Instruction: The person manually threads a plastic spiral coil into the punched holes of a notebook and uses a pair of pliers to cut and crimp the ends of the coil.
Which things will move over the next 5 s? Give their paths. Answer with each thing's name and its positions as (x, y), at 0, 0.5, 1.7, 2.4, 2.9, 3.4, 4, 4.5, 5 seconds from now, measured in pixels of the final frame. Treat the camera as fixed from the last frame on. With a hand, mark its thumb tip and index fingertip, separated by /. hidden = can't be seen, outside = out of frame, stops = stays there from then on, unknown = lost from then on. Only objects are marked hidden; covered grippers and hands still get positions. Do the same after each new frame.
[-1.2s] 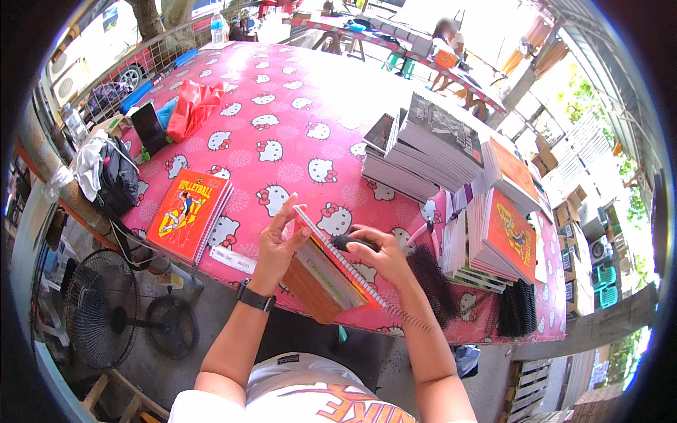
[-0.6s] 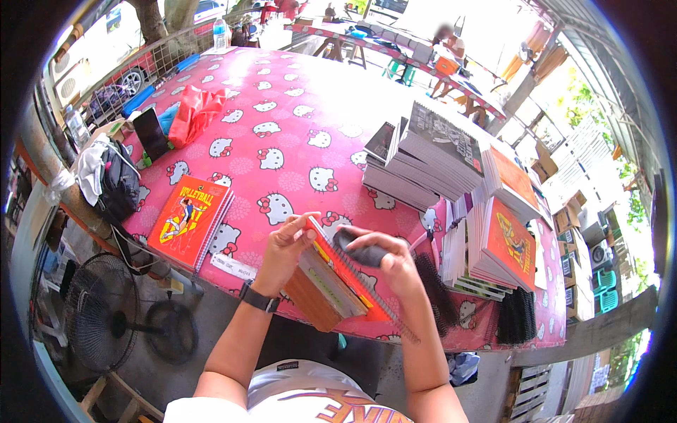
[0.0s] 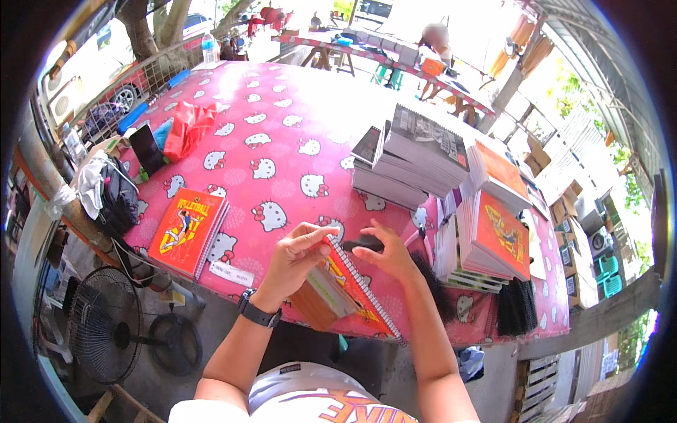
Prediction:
orange volleyball notebook: (358, 288) (364, 304) (181, 229) (198, 229) stops
orange volleyball notebook: (504, 234) (504, 234) (504, 234) (495, 243) (399, 281) (367, 276) (322, 270) (334, 270) (320, 263)
black half-round pad: (365, 244) hidden (352, 258) stops
black plastic spiral coil: (365, 286) hidden (213, 232) (222, 239) stops
black plastic spiral coil: hidden hidden hidden hidden hidden hidden hidden (398, 287) (397, 315)
left hand: (331, 251)/(337, 229) (357, 273)/(355, 260) (214, 198)/(209, 191) (324, 255)/(331, 235) (338, 271)/(349, 249) (315, 245)/(322, 217) (289, 227)/(292, 214) (358, 294)/(337, 240) (371, 306)/(379, 278)
right hand: (355, 249)/(360, 236) (350, 272)/(368, 264) (399, 302)/(408, 278) (485, 273)/(484, 259) (436, 312)/(441, 288) (392, 315)/(398, 307) (393, 297)/(402, 284) (396, 292)/(402, 285) (393, 317)/(386, 305)

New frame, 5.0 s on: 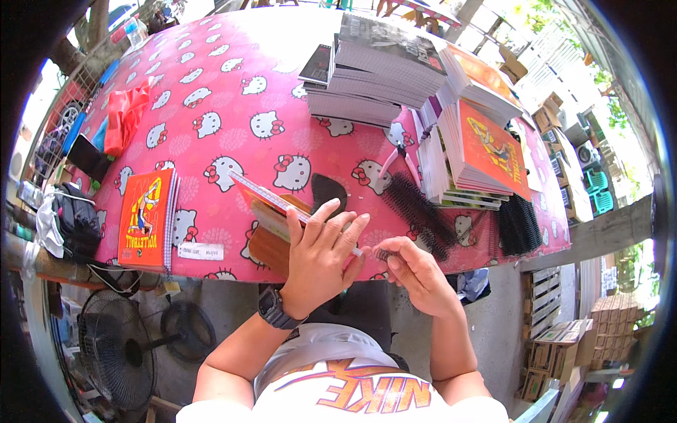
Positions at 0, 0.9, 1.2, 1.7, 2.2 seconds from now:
left hand: (360, 250)/(363, 216) (339, 253)/(344, 245) (333, 259)/(339, 253) (353, 256)/(354, 240) (356, 251)/(350, 247)
right hand: (389, 260)/(378, 247) (368, 264)/(364, 253) (364, 269)/(359, 258) (368, 263)/(370, 226) (357, 222)/(357, 204)

